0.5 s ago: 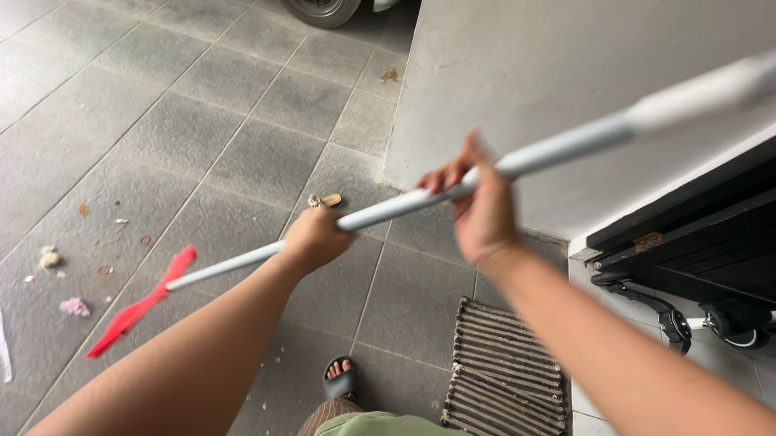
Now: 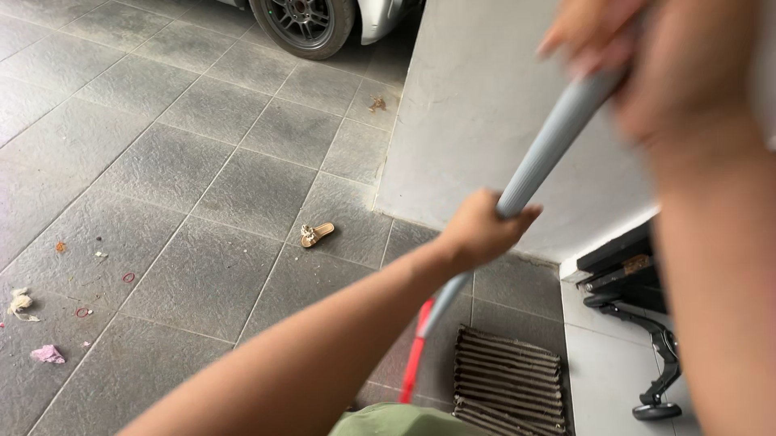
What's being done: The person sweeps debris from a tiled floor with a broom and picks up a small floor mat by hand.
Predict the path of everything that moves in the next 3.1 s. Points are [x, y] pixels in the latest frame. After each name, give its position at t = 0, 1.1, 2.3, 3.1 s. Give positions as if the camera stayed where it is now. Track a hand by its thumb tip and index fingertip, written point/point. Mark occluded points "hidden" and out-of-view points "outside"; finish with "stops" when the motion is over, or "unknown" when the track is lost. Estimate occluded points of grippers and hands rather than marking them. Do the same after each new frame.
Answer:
red broom with long gray handle: [509, 206] [386, 153] [355, 159] [210, 59]
left hand: [535, 215]/[510, 234] [374, 177]/[372, 181] [340, 189]/[337, 187] [223, 87]/[218, 95]
right hand: [549, 10]/[555, 82] [464, 80]/[466, 99] [397, 117]/[397, 121] [209, 52]/[204, 53]

